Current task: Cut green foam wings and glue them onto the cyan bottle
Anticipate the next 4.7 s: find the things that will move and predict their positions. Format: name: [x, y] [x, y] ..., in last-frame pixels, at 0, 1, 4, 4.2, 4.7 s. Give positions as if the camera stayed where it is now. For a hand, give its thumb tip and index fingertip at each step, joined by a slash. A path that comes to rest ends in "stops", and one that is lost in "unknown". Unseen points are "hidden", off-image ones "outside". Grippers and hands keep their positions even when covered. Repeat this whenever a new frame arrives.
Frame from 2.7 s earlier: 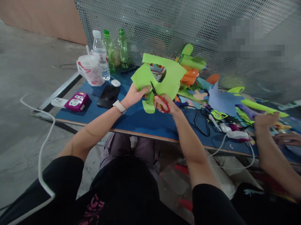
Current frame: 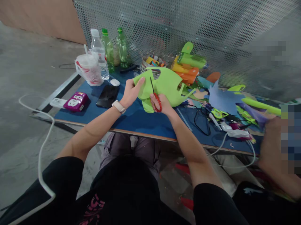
red and yellow handled scissors: [155, 97] [157, 97] hidden hidden [158, 65]
large green foam sheet with cutouts: [168, 86] [166, 87] hidden [154, 59] [154, 59]
small green foam piece: [142, 84] [145, 88] [156, 100] [153, 100] [147, 91]
left hand: [146, 76]/[142, 87] [149, 82]/[138, 91] [158, 100]/[156, 104] [155, 98]/[153, 102] [150, 86]/[142, 93]

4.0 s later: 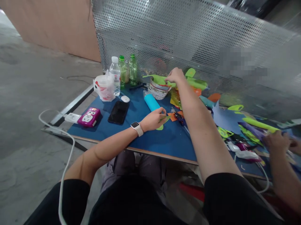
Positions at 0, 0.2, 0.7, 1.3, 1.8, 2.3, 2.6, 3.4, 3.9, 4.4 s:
red and yellow handled scissors: hidden hidden [166, 87] [166, 87] [166, 87] [166, 87] [166, 87] [165, 87] [164, 87] [169, 79]
small green foam piece: [165, 119] [162, 118] [157, 110] [152, 110] [154, 111] [158, 110] [159, 110] [156, 106] stops
rounded green foam wing: [160, 127] [160, 127] [160, 125] [162, 124] [171, 114] [161, 121] [162, 121] [160, 107] [164, 100] [159, 101]
left hand: [167, 119]/[164, 122] [164, 117]/[161, 120] [160, 106]/[152, 111] [157, 106]/[152, 106] [160, 107]/[150, 108] [159, 111]/[152, 111] [160, 112]/[153, 112] [157, 106]/[157, 109] [160, 102]/[156, 109] [159, 102]/[156, 109]

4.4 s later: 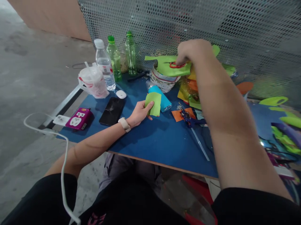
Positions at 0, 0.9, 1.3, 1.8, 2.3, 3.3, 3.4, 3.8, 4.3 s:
red and yellow handled scissors: [176, 64] [178, 105] [181, 106] [178, 110] [181, 110] [183, 110] [184, 110] [185, 110] [179, 112]
small green foam piece: [154, 103] [159, 110] [161, 109] [161, 107] [163, 107] [163, 106] [163, 106] [165, 105] [160, 109]
rounded green foam wing: [153, 105] [159, 111] [160, 110] [160, 108] [163, 107] [163, 107] [163, 107] [165, 106] [159, 110]
left hand: [158, 100]/[155, 107] [164, 111]/[160, 115] [162, 114]/[160, 117] [161, 108]/[160, 114] [159, 111]/[156, 117] [164, 116]/[156, 122] [164, 117]/[156, 122] [157, 115]/[158, 118] [162, 109]/[157, 117]
right hand: [164, 53]/[183, 50] [160, 108]/[171, 108] [163, 105]/[171, 107] [159, 110]/[169, 110] [163, 110]/[172, 110] [164, 111]/[172, 110] [163, 111]/[172, 110] [166, 110]/[174, 109] [160, 114]/[169, 112]

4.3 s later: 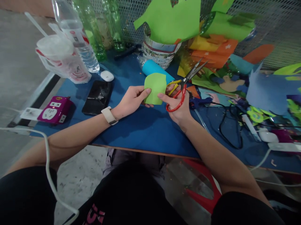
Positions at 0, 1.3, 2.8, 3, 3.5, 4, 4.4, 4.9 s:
red and yellow handled scissors: [182, 86] [181, 87] [177, 88] [176, 91] [169, 103] [167, 105] stops
small green foam piece: [156, 88] [156, 90] [150, 98] [149, 96] [146, 92] [148, 96] stops
rounded green foam wing: [155, 89] [156, 91] [150, 100] [149, 98] [146, 94] [148, 98] stops
left hand: [158, 86]/[153, 99] [158, 91]/[150, 102] [156, 89]/[142, 102] [155, 86]/[143, 99] [151, 82]/[140, 98] [154, 86]/[141, 101] [153, 86]/[141, 101] [153, 86]/[139, 100]
right hand: [156, 94]/[167, 91] [158, 92]/[168, 91] [152, 96]/[165, 95] [156, 91]/[163, 96] [154, 104]/[166, 111] [152, 104]/[164, 114] stops

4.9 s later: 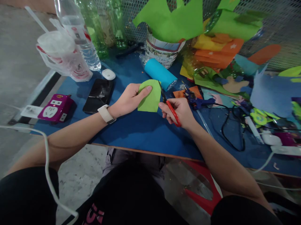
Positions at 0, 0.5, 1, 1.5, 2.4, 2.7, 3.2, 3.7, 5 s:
small green foam piece: [150, 96] [150, 95] [150, 95] [150, 97] [148, 97] [147, 98] [148, 100] [148, 101] [145, 105]
rounded green foam wing: [150, 97] [150, 97] [149, 97] [149, 99] [147, 99] [147, 100] [147, 102] [147, 103] [144, 107]
left hand: [156, 85]/[141, 100] [156, 84]/[141, 100] [157, 84]/[141, 99] [158, 86]/[146, 102] [157, 86]/[147, 101] [156, 86]/[147, 102] [157, 91]/[144, 104] [157, 93]/[143, 105] [157, 99]/[136, 107]
right hand: [153, 104]/[166, 114] [152, 103]/[164, 114] [151, 105]/[163, 115] [154, 106]/[170, 115] [154, 107]/[167, 116] [155, 106]/[171, 116] [155, 107]/[170, 116] [154, 108]/[169, 116] [155, 112]/[174, 118]

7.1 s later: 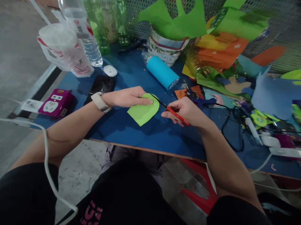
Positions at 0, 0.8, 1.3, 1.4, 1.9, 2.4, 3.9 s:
red and yellow handled scissors: [171, 111] [172, 113] [170, 114] [170, 114] [169, 116] [170, 117] [170, 120]
small green foam piece: [144, 109] [143, 112] [142, 116] [142, 116] [140, 118] [139, 119] [139, 124]
rounded green foam wing: [143, 111] [142, 114] [141, 117] [141, 117] [139, 119] [138, 120] [138, 126]
left hand: [158, 108]/[139, 110] [159, 112]/[140, 114] [158, 114]/[140, 117] [158, 115]/[140, 117] [156, 120]/[137, 119] [156, 122]/[137, 118] [157, 127]/[137, 124]
right hand: [155, 117]/[174, 120] [157, 120]/[177, 121] [156, 121]/[175, 122] [156, 122]/[175, 122] [156, 124]/[174, 124] [155, 125]/[176, 124] [157, 128]/[176, 125]

